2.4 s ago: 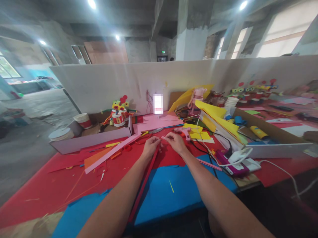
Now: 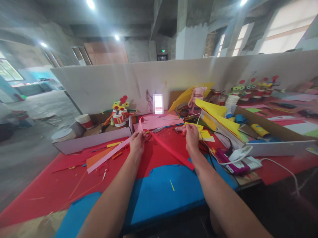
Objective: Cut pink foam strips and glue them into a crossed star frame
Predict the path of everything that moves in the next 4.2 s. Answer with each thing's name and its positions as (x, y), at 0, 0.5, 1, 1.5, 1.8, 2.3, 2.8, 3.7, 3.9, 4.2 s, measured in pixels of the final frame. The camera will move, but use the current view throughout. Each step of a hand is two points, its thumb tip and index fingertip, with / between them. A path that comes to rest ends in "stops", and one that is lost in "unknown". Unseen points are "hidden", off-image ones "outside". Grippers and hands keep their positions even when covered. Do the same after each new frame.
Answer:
red foam strip: (171, 151) (175, 122) (163, 126) (158, 128) (161, 126) (163, 127) (162, 127) (190, 121) (191, 127) (190, 129)
pink foam strip: (141, 126) (143, 128) (139, 128) (139, 128) (139, 127) (141, 126) (141, 127) (154, 126) (156, 125) (157, 128)
pink glue gun: (183, 130) (183, 130) (184, 130) (184, 126) (176, 131) (178, 133) (179, 132) (183, 131) stops
left hand: (143, 130)/(142, 132) (148, 135)/(147, 134) (144, 134)/(143, 134) (144, 134)/(143, 134) (144, 134)/(143, 134) (146, 133)/(145, 134) (146, 133)/(145, 134) (160, 137)/(158, 138) (161, 138)/(159, 140) (162, 138)/(160, 140)

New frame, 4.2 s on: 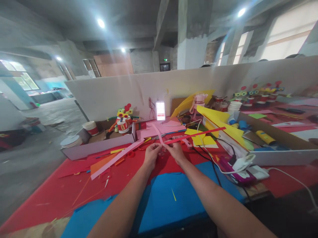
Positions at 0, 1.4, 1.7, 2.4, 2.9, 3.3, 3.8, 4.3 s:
red foam strip: (192, 136) (190, 130) (188, 145) (139, 147) (131, 144) (131, 135) (137, 131) (141, 132)
pink foam strip: (159, 134) (156, 136) (156, 134) (165, 130) (166, 131) (168, 134) (170, 134) (172, 133)

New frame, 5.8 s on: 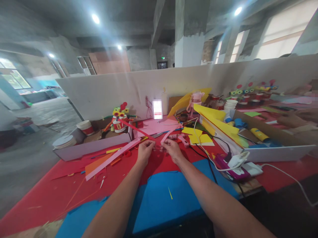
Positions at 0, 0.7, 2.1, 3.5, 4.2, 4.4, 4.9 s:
red foam strip: (138, 130) (148, 124) (156, 129) (144, 126) (150, 124) (149, 126) (148, 126)
pink foam strip: (169, 133) (172, 135) (180, 138) (181, 130) (186, 143) (185, 138) (182, 137)
right hand: (160, 142)/(162, 144) (160, 142)/(163, 143) (161, 142)/(162, 144) (169, 133)/(167, 139) (161, 143)/(160, 144) (160, 144)/(160, 144) (161, 144)/(162, 148)

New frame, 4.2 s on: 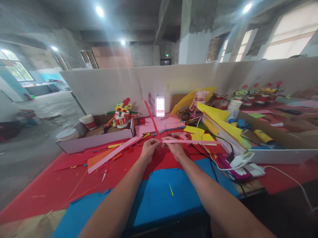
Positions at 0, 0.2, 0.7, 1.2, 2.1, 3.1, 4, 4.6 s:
red foam strip: (153, 120) (151, 122) (151, 123) (149, 126) (153, 125) (166, 112) (169, 128) (168, 126)
pink foam strip: (189, 141) (187, 136) (185, 135) (185, 137) (136, 147) (132, 134) (133, 134) (137, 131)

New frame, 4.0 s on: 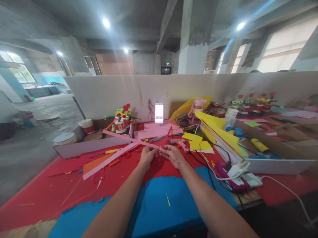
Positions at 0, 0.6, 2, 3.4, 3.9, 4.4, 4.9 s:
red foam strip: (168, 134) (166, 133) (190, 137) (187, 133) (187, 133) (187, 138) (187, 164)
pink foam strip: (132, 139) (136, 137) (151, 124) (150, 125) (149, 125) (150, 125) (152, 123)
right hand: (160, 150)/(162, 148) (160, 149)/(163, 149) (163, 143)/(164, 150) (163, 141)/(165, 149) (163, 144)/(163, 149) (162, 146)/(162, 148) (161, 147)/(161, 149)

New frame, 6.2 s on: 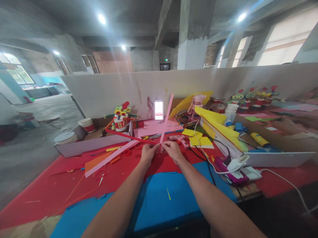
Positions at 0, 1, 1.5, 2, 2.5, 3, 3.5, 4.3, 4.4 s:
red foam strip: (132, 138) (132, 137) (132, 136) (133, 139) (139, 136) (152, 130) (150, 134) (156, 134) (155, 134)
pink foam strip: (167, 119) (169, 120) (167, 121) (166, 119) (171, 119) (183, 124) (182, 129) (188, 132) (186, 132)

